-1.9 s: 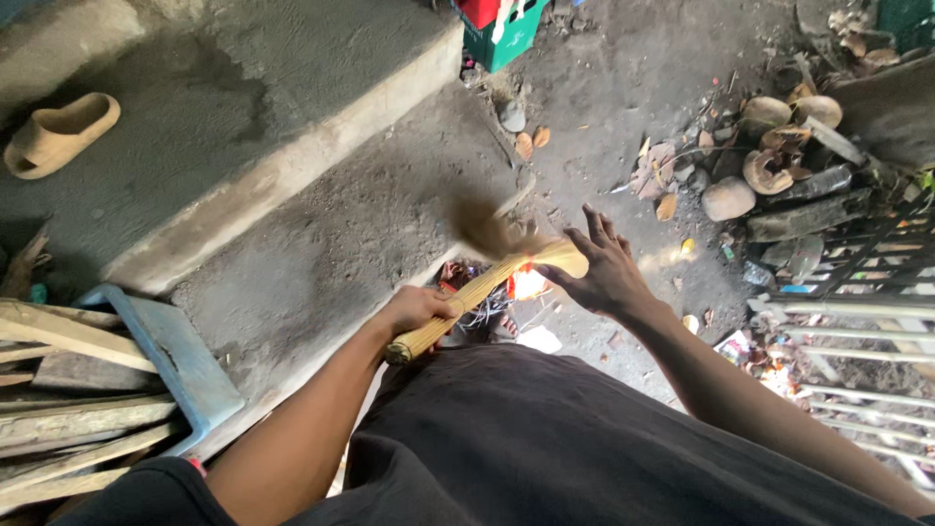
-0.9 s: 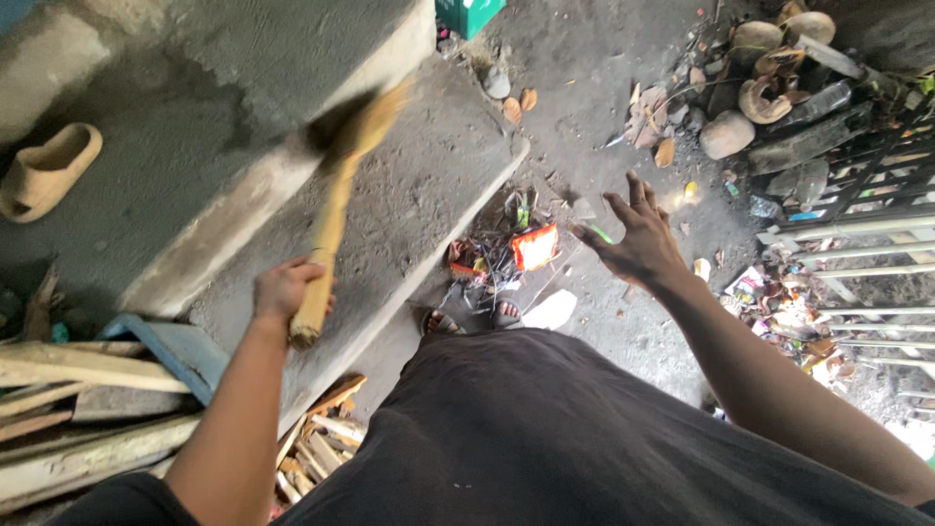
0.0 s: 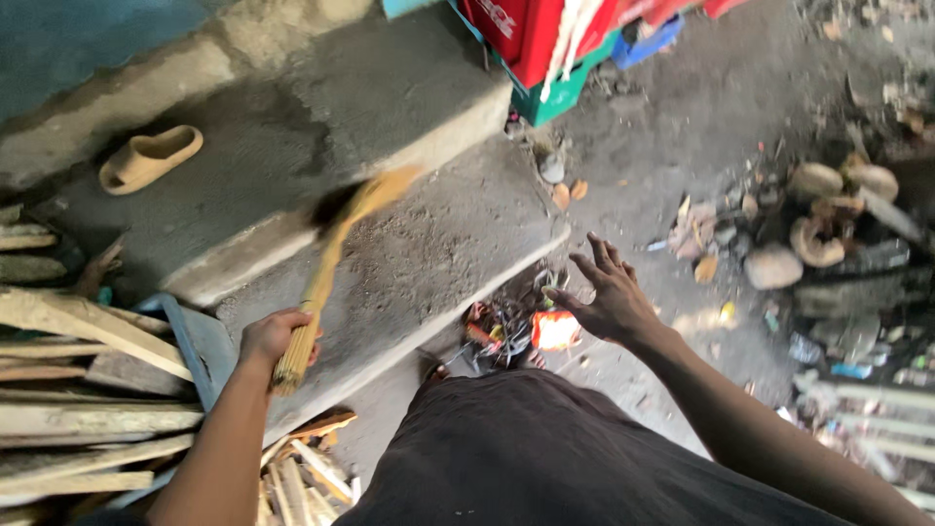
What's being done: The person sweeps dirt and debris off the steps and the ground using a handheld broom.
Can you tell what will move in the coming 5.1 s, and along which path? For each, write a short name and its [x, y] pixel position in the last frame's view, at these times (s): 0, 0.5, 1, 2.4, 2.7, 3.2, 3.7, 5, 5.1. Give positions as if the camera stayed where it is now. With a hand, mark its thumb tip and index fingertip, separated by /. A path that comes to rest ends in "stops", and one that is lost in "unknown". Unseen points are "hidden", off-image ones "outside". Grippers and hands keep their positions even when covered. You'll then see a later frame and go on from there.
straw hand broom: [330, 260] [402, 321] [259, 388] [447, 330] [337, 342] [345, 268] [394, 245] [482, 223] [474, 197]
left hand: [309, 314]/[315, 310] [371, 421]/[367, 396] [296, 393]/[306, 401] [437, 383]/[446, 392] [341, 392]/[353, 398] [374, 272]/[376, 286] [375, 318]/[373, 314] [448, 256]/[451, 262] [449, 230]/[451, 235]
right hand: [552, 299]/[574, 254] [539, 286]/[545, 237] [543, 285]/[540, 232] [536, 288]/[530, 241] [545, 281]/[545, 231] [571, 269]/[593, 196] [592, 265]/[617, 196] [616, 269]/[647, 212] [618, 269]/[648, 211]

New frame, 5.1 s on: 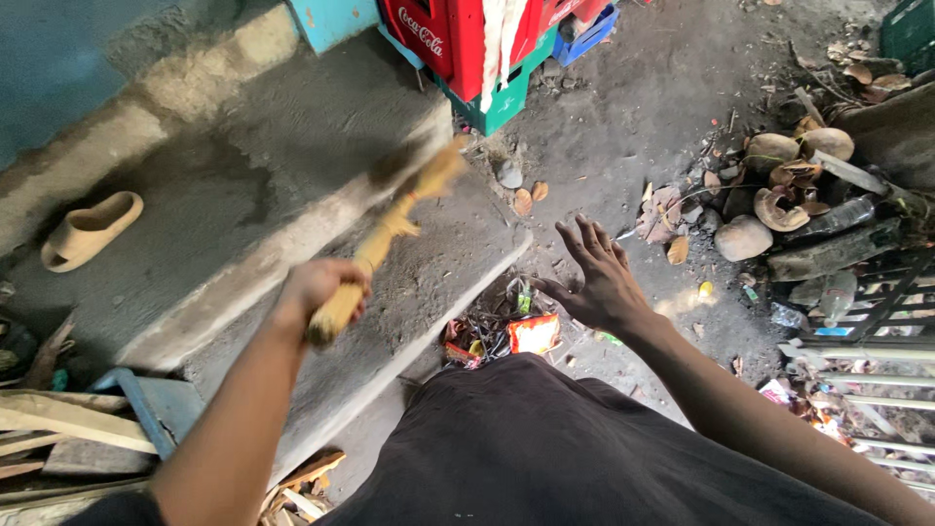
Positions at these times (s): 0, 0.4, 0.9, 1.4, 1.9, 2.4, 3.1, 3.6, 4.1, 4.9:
straw hand broom: [383, 237] [429, 286] [364, 290] [468, 354] [344, 344] [496, 416] [410, 525] outside outside outside
left hand: [360, 276]/[366, 280] [420, 315]/[422, 318] [353, 342]/[358, 337] [449, 411]/[449, 397] [357, 419]/[341, 396] [514, 482]/[498, 463] outside outside outside outside
right hand: [537, 288]/[560, 223] [543, 287]/[561, 221] [536, 307]/[545, 238] [524, 345]/[535, 276] [514, 380]/[524, 310] [580, 440]/[581, 368] [642, 505]/[639, 431] outside/[610, 463] outside/[589, 499] outside/[599, 502]

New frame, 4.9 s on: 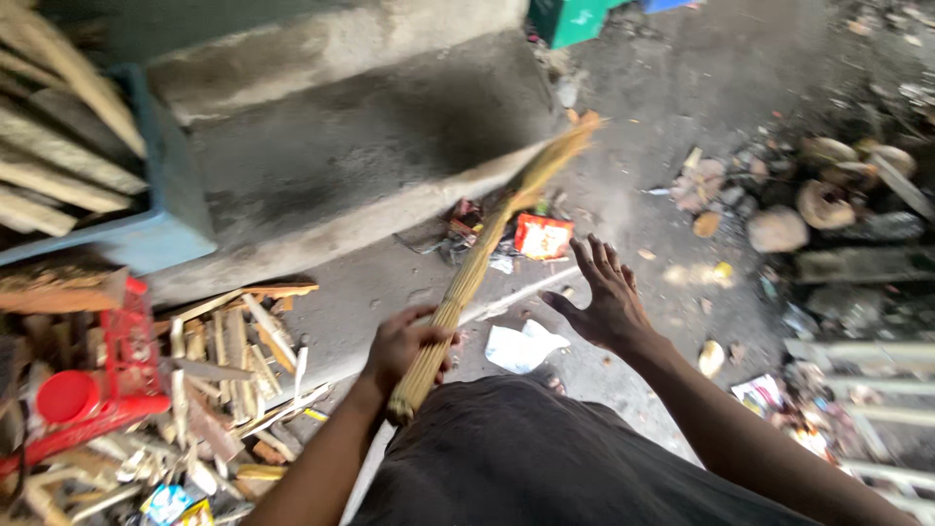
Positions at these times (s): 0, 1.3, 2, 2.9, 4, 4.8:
straw hand broom: [482, 251] [603, 270] [596, 134] [610, 192] [569, 239] [524, 178]
red-orange snack packet: [542, 237] [625, 234] [619, 196] [652, 268] [617, 315] [617, 315]
pile of twigs and litter: [475, 234] [583, 226] [590, 186] [641, 194] [608, 245] [629, 220]
left hand: [447, 333]/[447, 311] [592, 288]/[583, 302] [577, 152]/[572, 159] [551, 190]/[550, 196] [533, 245]/[523, 253] [500, 202]/[490, 203]
right hand: [544, 299]/[575, 239] [723, 307]/[762, 265] [723, 278]/[779, 256] [709, 263]/[767, 241] [722, 289]/[780, 269] [691, 262]/[741, 239]

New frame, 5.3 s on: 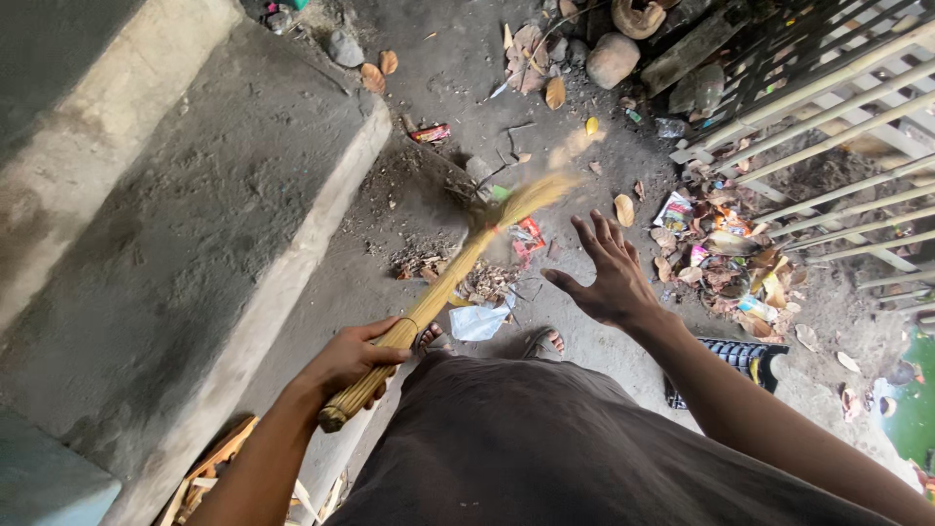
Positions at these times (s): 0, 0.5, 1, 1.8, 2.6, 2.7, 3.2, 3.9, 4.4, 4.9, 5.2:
straw hand broom: [457, 270] [342, 276] [481, 310] [500, 371] [426, 222] [421, 223] [427, 298] [517, 317] [419, 302] [417, 293] [363, 265]
pile of twigs and litter: [470, 272] [473, 270] [504, 305] [549, 328] [544, 302] [544, 302] [544, 302] [506, 290] [489, 281] stops
left hand: [407, 351]/[404, 317] [349, 337]/[337, 319] [433, 401]/[431, 358] [484, 437]/[477, 430] [407, 302]/[393, 260] [385, 297]/[385, 252] [380, 371]/[379, 349] [444, 389]/[459, 340] [424, 372]/[415, 363] [410, 349]/[398, 340] [369, 352]/[345, 321]
right hand: [546, 279]/[575, 216] [542, 283]/[569, 220] [570, 299]/[595, 229] [652, 378]/[663, 300] [686, 343]/[722, 272] [684, 339]/[724, 276] [638, 325]/[680, 264] [594, 318]/[628, 253] [592, 322]/[621, 255] [588, 323]/[614, 257] [598, 320]/[625, 254]

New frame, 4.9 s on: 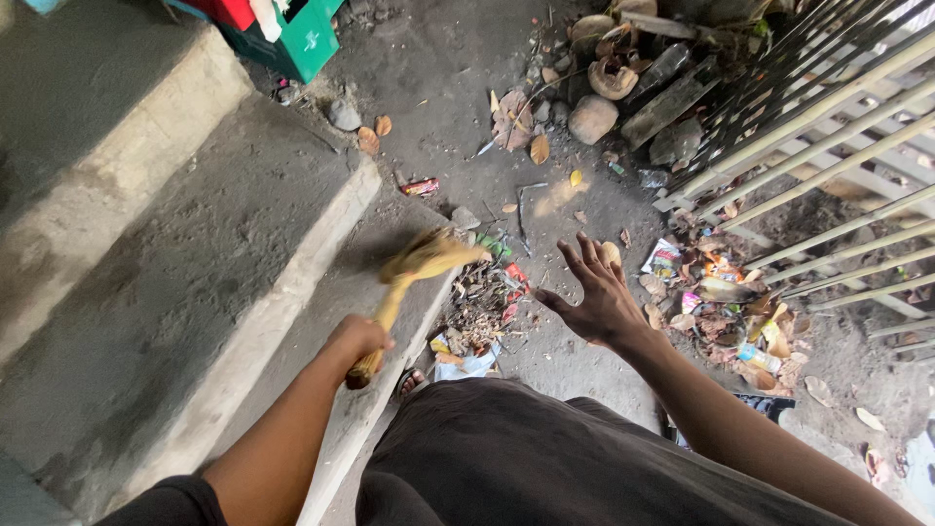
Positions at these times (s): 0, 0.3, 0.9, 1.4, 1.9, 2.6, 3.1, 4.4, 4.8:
straw hand broom: [397, 292] [345, 266] [374, 289] [387, 236] [299, 369] [444, 197] [453, 236] [391, 225] [443, 254]
left hand: [390, 343]/[381, 338] [350, 343]/[330, 318] [378, 356]/[376, 354] [387, 308]/[383, 297] [360, 316]/[358, 322] [470, 259]/[444, 244] [448, 290]/[445, 286] [411, 305]/[395, 284] [425, 334]/[426, 313]
right hand: [537, 298]/[561, 241] [546, 295]/[570, 238] [530, 281]/[560, 228] [507, 278]/[529, 223] [485, 232]/[489, 175] [544, 173]/[538, 120] [532, 176]/[529, 125] [518, 190]/[511, 135] [512, 195]/[505, 137]

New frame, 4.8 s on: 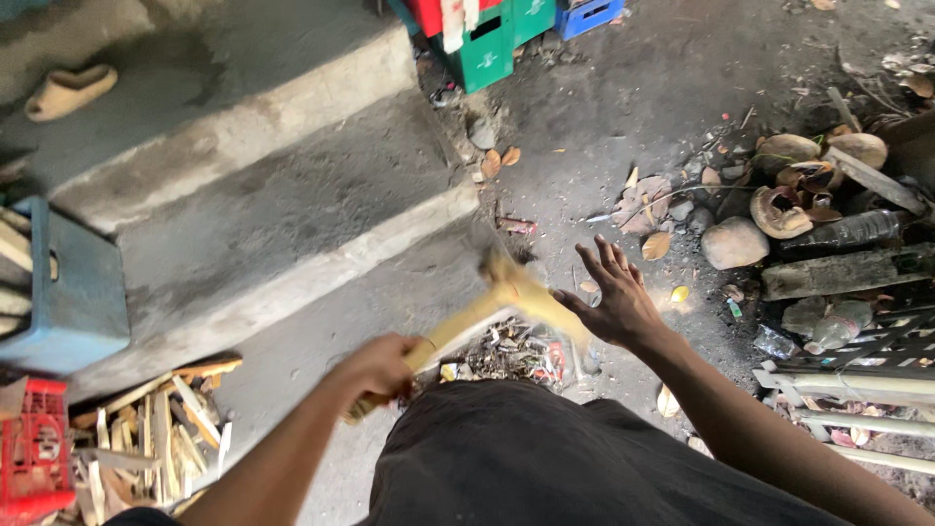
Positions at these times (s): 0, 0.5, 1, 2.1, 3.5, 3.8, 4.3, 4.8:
straw hand broom: [470, 317] [463, 342] [407, 281] [308, 392] [338, 329] [463, 244] [450, 252] [478, 249]
left hand: [413, 378]/[429, 359] [403, 399]/[418, 379] [334, 357]/[360, 315] [320, 450]/[327, 446] [391, 321]/[379, 323] [463, 277]/[462, 281] [486, 288]/[482, 285] [470, 319]/[469, 299]
right hand: [555, 299]/[579, 244] [543, 316]/[576, 265] [516, 345]/[559, 300] [527, 349]/[542, 291] [505, 315]/[525, 263] [503, 304]/[536, 258] [544, 311]/[577, 266] [513, 281]/[524, 228]

